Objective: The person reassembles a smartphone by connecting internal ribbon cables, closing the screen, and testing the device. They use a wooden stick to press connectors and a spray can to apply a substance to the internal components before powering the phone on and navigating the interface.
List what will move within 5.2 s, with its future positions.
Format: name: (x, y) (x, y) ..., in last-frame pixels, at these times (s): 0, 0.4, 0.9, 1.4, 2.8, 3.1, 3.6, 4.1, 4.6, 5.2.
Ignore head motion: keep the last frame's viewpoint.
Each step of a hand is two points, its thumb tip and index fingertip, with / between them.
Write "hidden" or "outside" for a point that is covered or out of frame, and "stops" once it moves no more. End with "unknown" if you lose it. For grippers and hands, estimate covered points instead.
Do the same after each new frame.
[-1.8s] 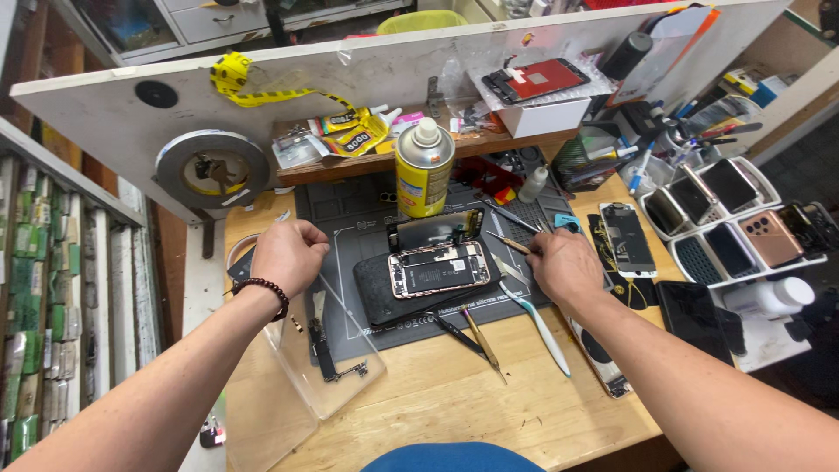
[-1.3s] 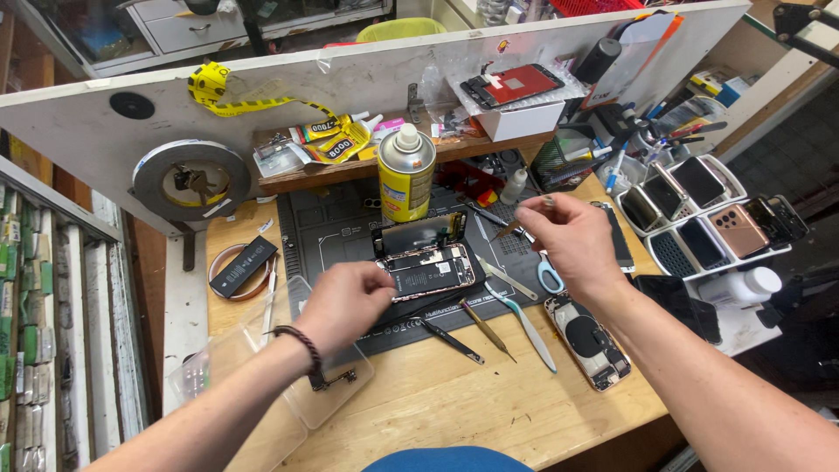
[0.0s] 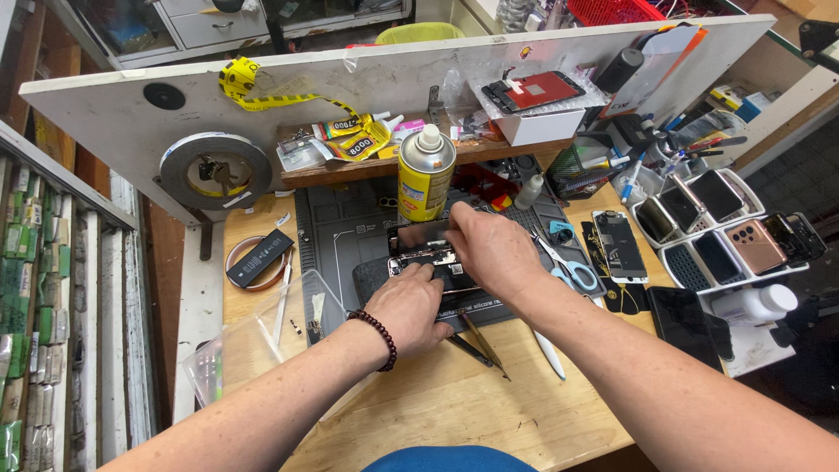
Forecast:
rose-gold precision screwdriver: hidden hidden hidden (489, 242) (481, 254) (470, 268) (452, 288) (471, 273) (475, 275) (482, 242)
left hand: (448, 333)/(430, 299) (449, 329)/(429, 298) (446, 322)/(430, 298) (447, 296)/(442, 266) (448, 270)/(446, 254) (444, 283)/(454, 268) (416, 284)/(421, 266) (314, 245)/(324, 231) (315, 252)/(325, 233) (356, 246)/(353, 243)
right hand: (451, 234)/(463, 229) (457, 244)/(463, 231) (464, 238)/(458, 227) (498, 237)/(497, 210) (470, 259)/(463, 235) (466, 275)/(459, 252) (457, 280)/(451, 262) (474, 263)/(468, 248) (480, 258)/(476, 247) (481, 244)/(478, 229)

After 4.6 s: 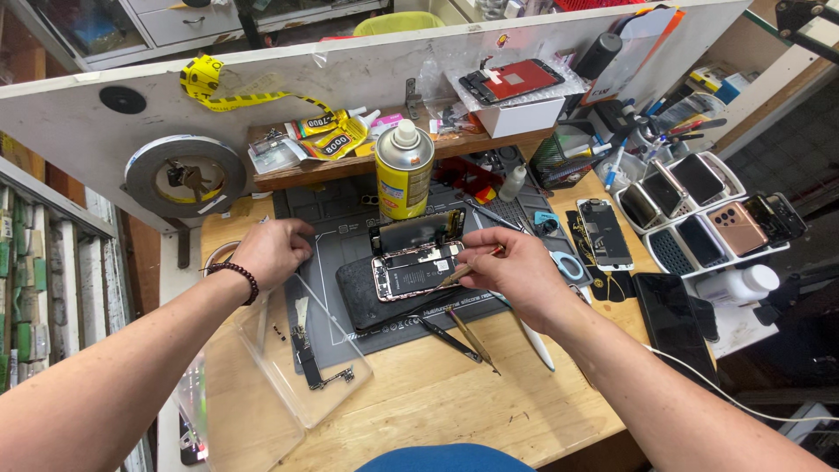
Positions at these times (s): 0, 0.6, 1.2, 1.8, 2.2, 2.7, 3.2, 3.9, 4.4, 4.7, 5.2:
rose-gold precision screwdriver: (463, 270) (467, 236) hidden hidden hidden hidden hidden (445, 251) (438, 257) (475, 248) (494, 285)
left hand: (300, 253)/(309, 233) (340, 246)/(337, 244) (422, 310)/(405, 269) (422, 311)/(405, 275) (422, 312)/(405, 271) (421, 310)/(404, 280) (420, 291)/(406, 281) (405, 279)/(402, 270) (398, 282)/(393, 278) (336, 257)/(335, 254) (303, 259)/(309, 251)
right hand: (467, 252)/(462, 242) (467, 239)/(463, 223) (449, 237)/(442, 220) (450, 235)/(441, 219) (435, 233)/(433, 222) (433, 237)/(429, 228) (447, 233)/(441, 219) (454, 243)/(451, 230) (444, 250)/(442, 237) (480, 228)/(487, 210) (489, 268)/(496, 236)

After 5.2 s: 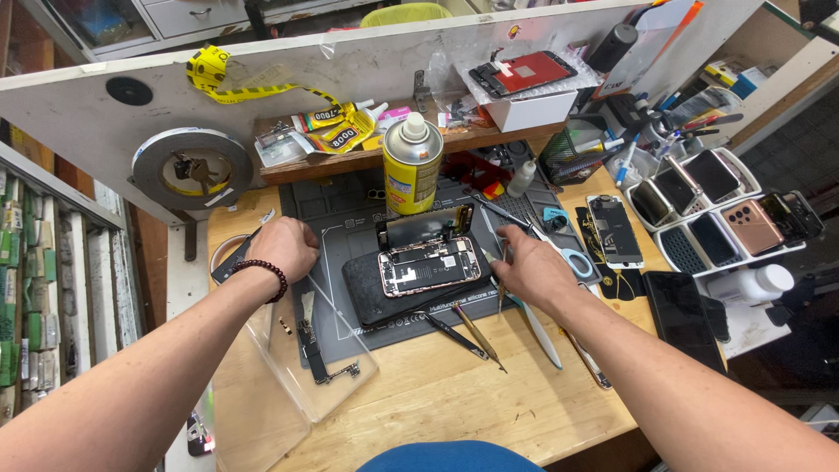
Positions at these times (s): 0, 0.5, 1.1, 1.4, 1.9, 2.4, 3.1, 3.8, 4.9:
left hand: (309, 253)/(315, 245) (364, 239)/(367, 219) (393, 233)/(392, 224) stops
right hand: (495, 264)/(503, 232) (473, 248)/(471, 242) (462, 238)/(461, 236) (463, 236)/(462, 237) (467, 246)/(466, 247) (462, 248)/(460, 242) (446, 254)/(454, 252) (457, 259)/(451, 247) (458, 263)/(449, 248)

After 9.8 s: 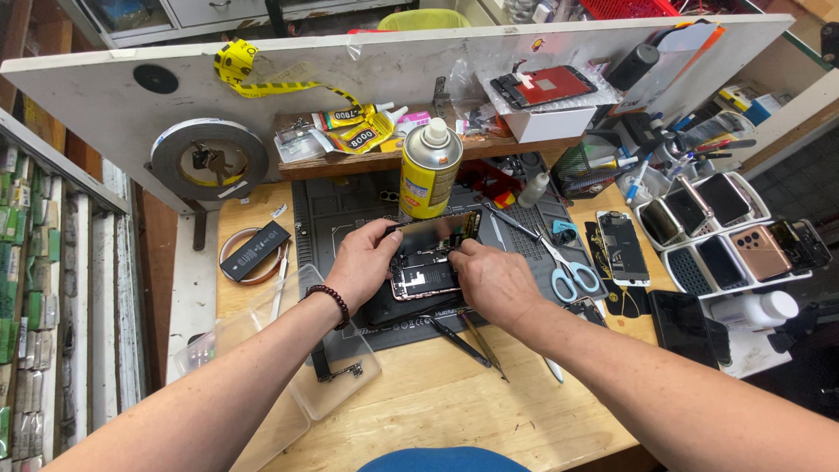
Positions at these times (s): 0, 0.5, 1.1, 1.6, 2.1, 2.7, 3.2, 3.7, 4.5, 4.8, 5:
right hand: (463, 270)/(459, 267) (465, 265)/(463, 248) (467, 261)/(462, 248) (452, 254)/(457, 255) (467, 254)/(466, 248) (467, 265)/(458, 251) (467, 273)/(457, 256) (467, 271)/(462, 266) (470, 271)/(458, 253) stops

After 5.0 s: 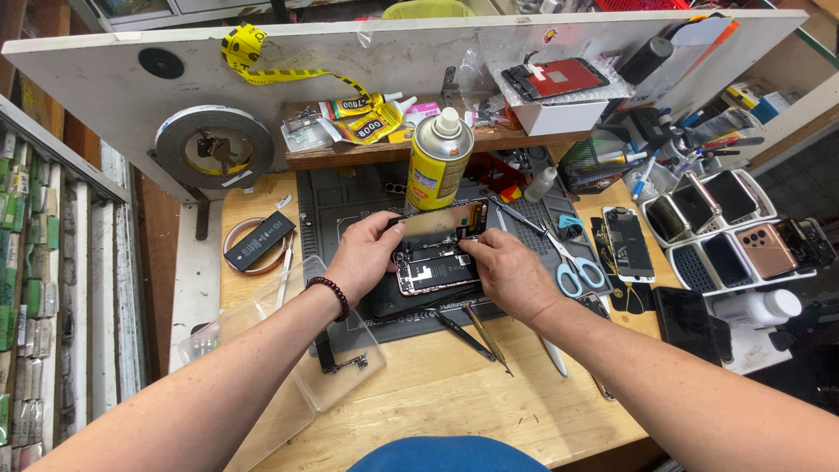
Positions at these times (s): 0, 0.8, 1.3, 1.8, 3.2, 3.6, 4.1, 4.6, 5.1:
yellow spray can: (439, 161) (439, 161) (439, 161) (439, 161) (558, 110) (692, 178) (599, 146) (633, 164) (836, 300)
left hand: (403, 226)/(408, 223) (402, 224)/(407, 222) (401, 225)/(405, 223) (401, 225)/(406, 223) (402, 229)/(405, 227) (393, 227)/(397, 223) (394, 227)/(397, 224) (394, 229)/(397, 226) (386, 224)/(391, 225)
right hand: (476, 260)/(463, 244) (484, 255)/(470, 243) (475, 254)/(470, 240) (473, 260)/(463, 246) (572, 102)/(595, 90) (701, 170)/(738, 165) (587, 148)/(639, 135) (640, 158)/(678, 147) outside

